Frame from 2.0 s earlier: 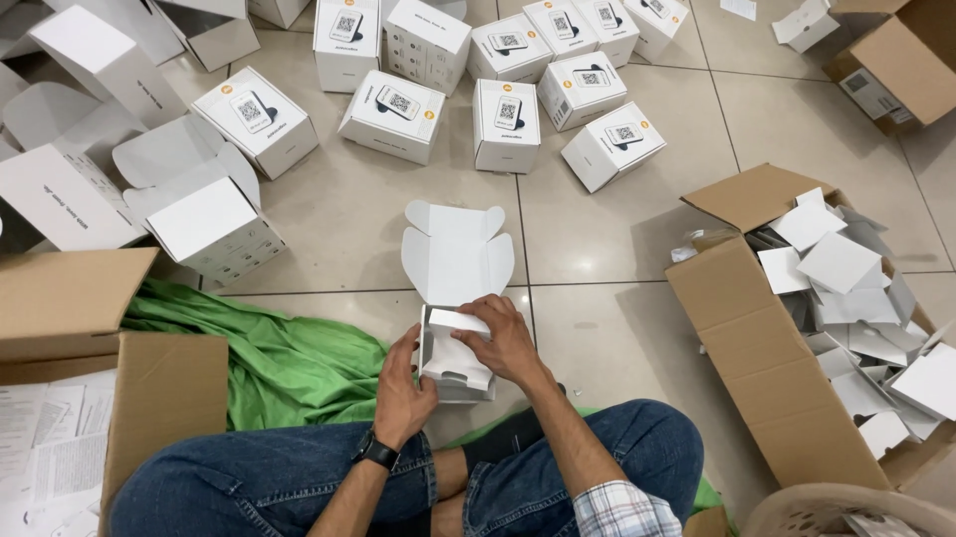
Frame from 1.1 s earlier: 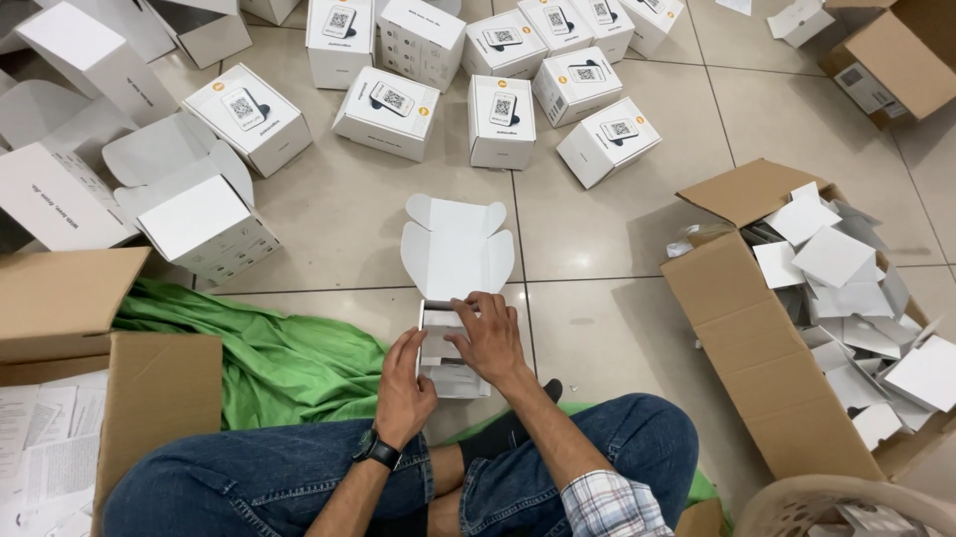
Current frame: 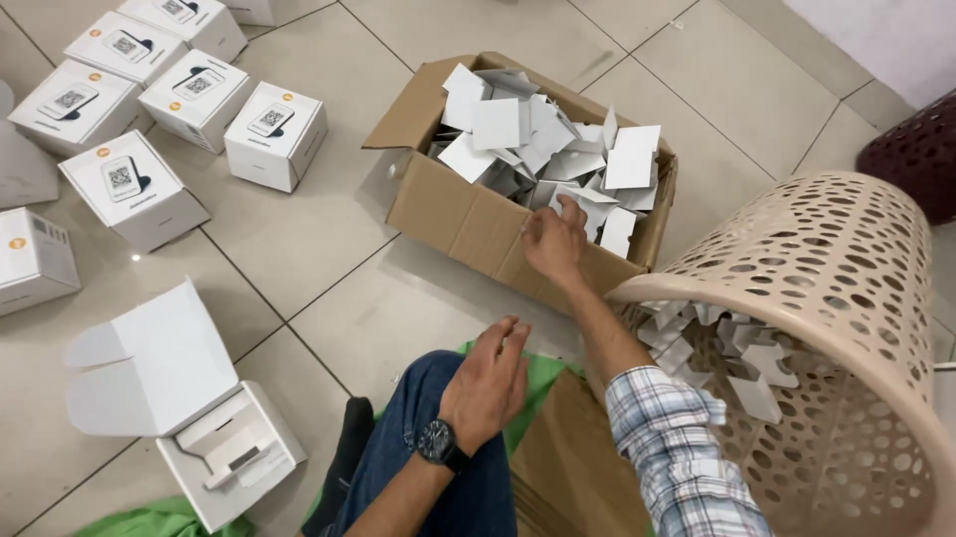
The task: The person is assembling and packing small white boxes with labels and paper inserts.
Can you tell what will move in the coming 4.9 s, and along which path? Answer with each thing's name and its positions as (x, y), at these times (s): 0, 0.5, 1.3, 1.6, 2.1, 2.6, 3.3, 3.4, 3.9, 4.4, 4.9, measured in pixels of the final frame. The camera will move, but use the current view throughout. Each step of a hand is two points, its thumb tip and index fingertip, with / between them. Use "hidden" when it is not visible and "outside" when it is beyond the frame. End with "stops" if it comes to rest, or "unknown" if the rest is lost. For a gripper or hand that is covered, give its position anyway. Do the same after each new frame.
white notched cardboard cover insert: (572, 209) (563, 193) (335, 298) (212, 471) (268, 481) (311, 528) (279, 517) (245, 519) (196, 488) (214, 488) (217, 465)
left hand: (522, 362)/(524, 326) (519, 343)/(513, 315) (348, 410)/(323, 379) (180, 504)/(143, 458) (205, 485)/(220, 474) (272, 494)/(282, 492) (243, 494)/(260, 482) (197, 499)/(235, 481) (194, 493)/(189, 473) (174, 485)/(217, 467) (258, 491)/(175, 460)
right hand: (527, 229)/(536, 219) (551, 205)/(584, 195) (389, 287)/(388, 245) (267, 405)/(254, 393) (267, 456)/(258, 445) (263, 466)/(270, 470) (296, 495)/(285, 485) (279, 471)/(267, 454) (260, 437)/(265, 401) (275, 501)/(238, 451) (270, 481)/(247, 419)

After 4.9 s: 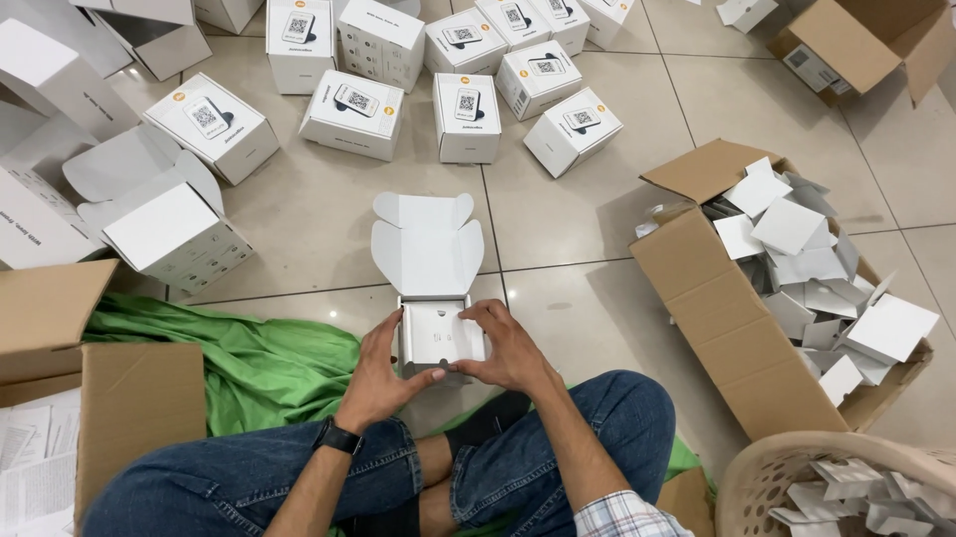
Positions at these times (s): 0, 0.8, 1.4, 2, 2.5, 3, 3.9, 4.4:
left hand: (441, 374)/(396, 312) (403, 371)/(401, 306) (395, 355)/(388, 302) (393, 357)/(394, 304) (405, 358)/(392, 304) (413, 359)/(387, 301) (413, 357)/(389, 305) (421, 367)/(397, 306)
right hand: (455, 373)/(463, 317) (451, 356)/(452, 312) (446, 361)/(449, 319) (445, 368)/(446, 326) (445, 370)/(451, 312) (451, 365)/(448, 313) (447, 372)/(453, 317) (449, 370)/(455, 329)

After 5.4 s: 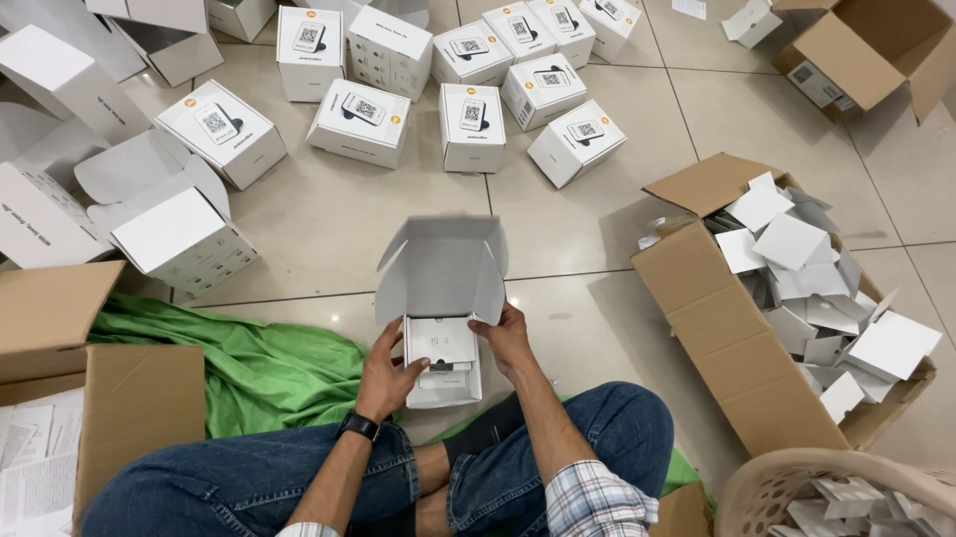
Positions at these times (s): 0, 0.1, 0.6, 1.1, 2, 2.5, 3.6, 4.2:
white product box with hinged lid: (442, 325) (441, 330) (435, 321) (439, 346) (439, 371) (441, 372) (433, 345) (434, 348)
left hand: (426, 364)/(401, 311) (423, 357)/(401, 314) (411, 344)/(396, 312) (386, 352)/(398, 322) (399, 328)/(400, 321) (398, 334)/(398, 325) (410, 363)/(395, 299) (412, 361)/(399, 307)

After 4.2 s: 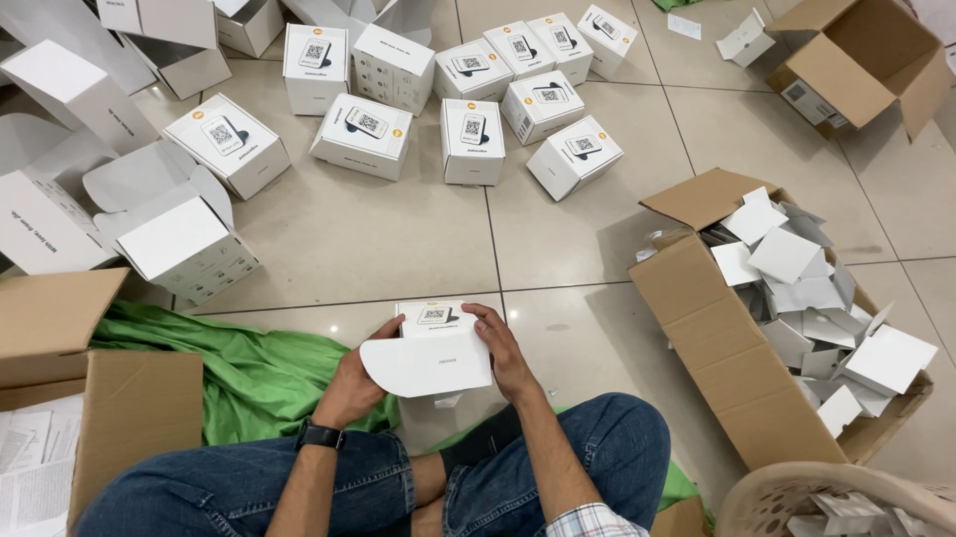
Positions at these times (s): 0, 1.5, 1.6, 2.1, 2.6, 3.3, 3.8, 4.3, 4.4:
white product box with hinged lid: (435, 355) (434, 365) (430, 358) (419, 327) (415, 331) (424, 335) stops
left hand: (413, 368)/(400, 315) (422, 369)/(395, 321) (415, 363)/(392, 320) (384, 365)/(379, 307) (398, 352)/(378, 311) (394, 347)/(374, 314) (394, 349)/(371, 309) (383, 343)/(373, 316) (385, 343)/(374, 318)
right hand: (478, 325)/(462, 309) (447, 341)/(470, 315) (460, 330)/(470, 314) (467, 348)/(457, 307) (439, 354)/(458, 300) (443, 343)/(451, 314) (442, 340)/(448, 320) stops

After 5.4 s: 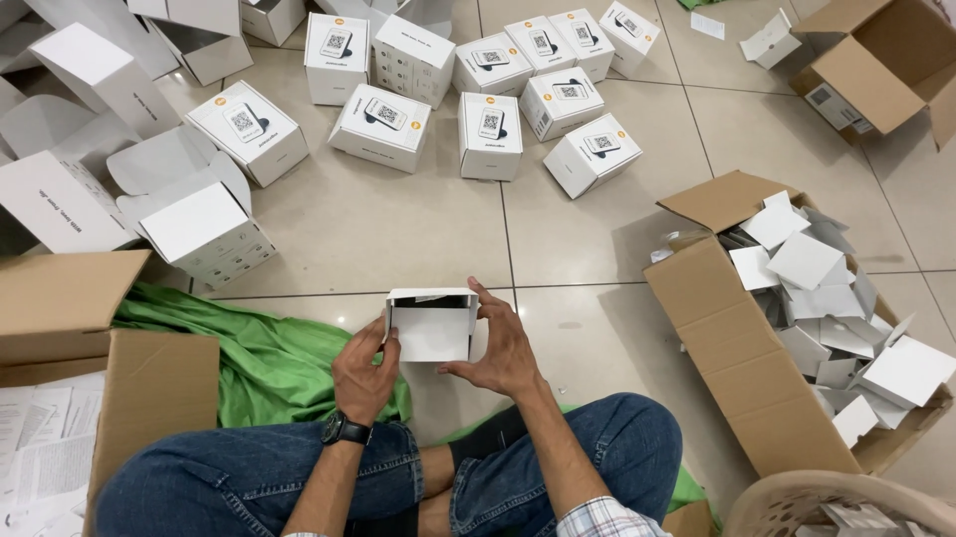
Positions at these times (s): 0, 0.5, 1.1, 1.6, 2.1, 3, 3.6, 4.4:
left hand: (392, 333)/(385, 310) (392, 331)/(386, 316) (394, 325)/(381, 287) (390, 327)/(392, 290) (391, 333)/(389, 300) (394, 342)/(396, 307) (390, 349)/(394, 311) (400, 352)/(416, 305)
right hand: (442, 373)/(473, 305) (439, 366)/(465, 294) (437, 368)/(464, 295) (436, 366)/(464, 296) (437, 359)/(473, 292) (450, 358)/(471, 309) (448, 358)/(468, 320) (457, 345)/(470, 323)

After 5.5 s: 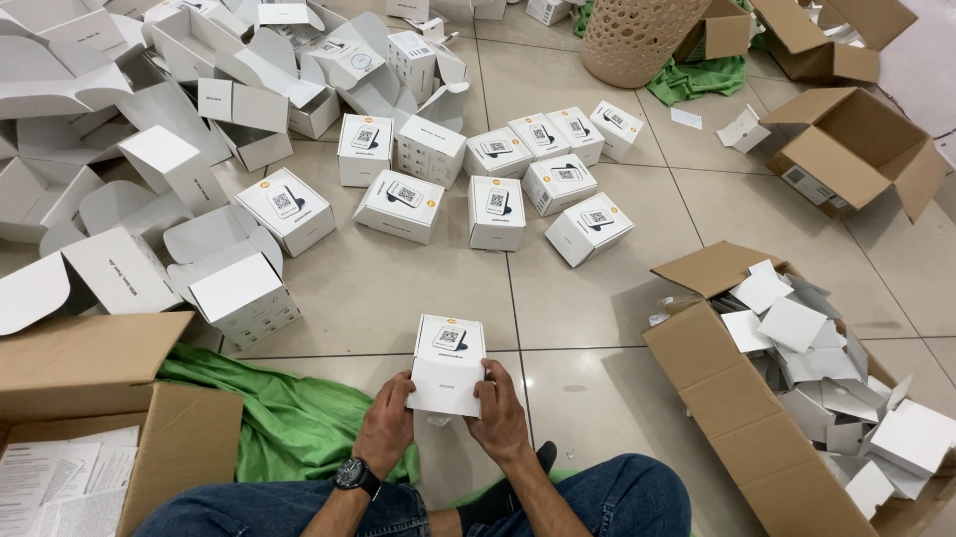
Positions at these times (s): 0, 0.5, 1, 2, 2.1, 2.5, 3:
white product box with hinged lid: (447, 368) (450, 366) (454, 359) (524, 247) stops
left hand: (404, 404)/(410, 386) (417, 405)/(412, 402) (415, 427)/(421, 422) (436, 333)/(429, 299) (419, 324)/(408, 293) (345, 278)/(327, 249) (260, 306)/(242, 273)
right hand: (469, 405)/(479, 390) (471, 406)/(481, 397) (454, 409)/(490, 359) (447, 397)/(470, 348) (441, 403)/(462, 348) stops

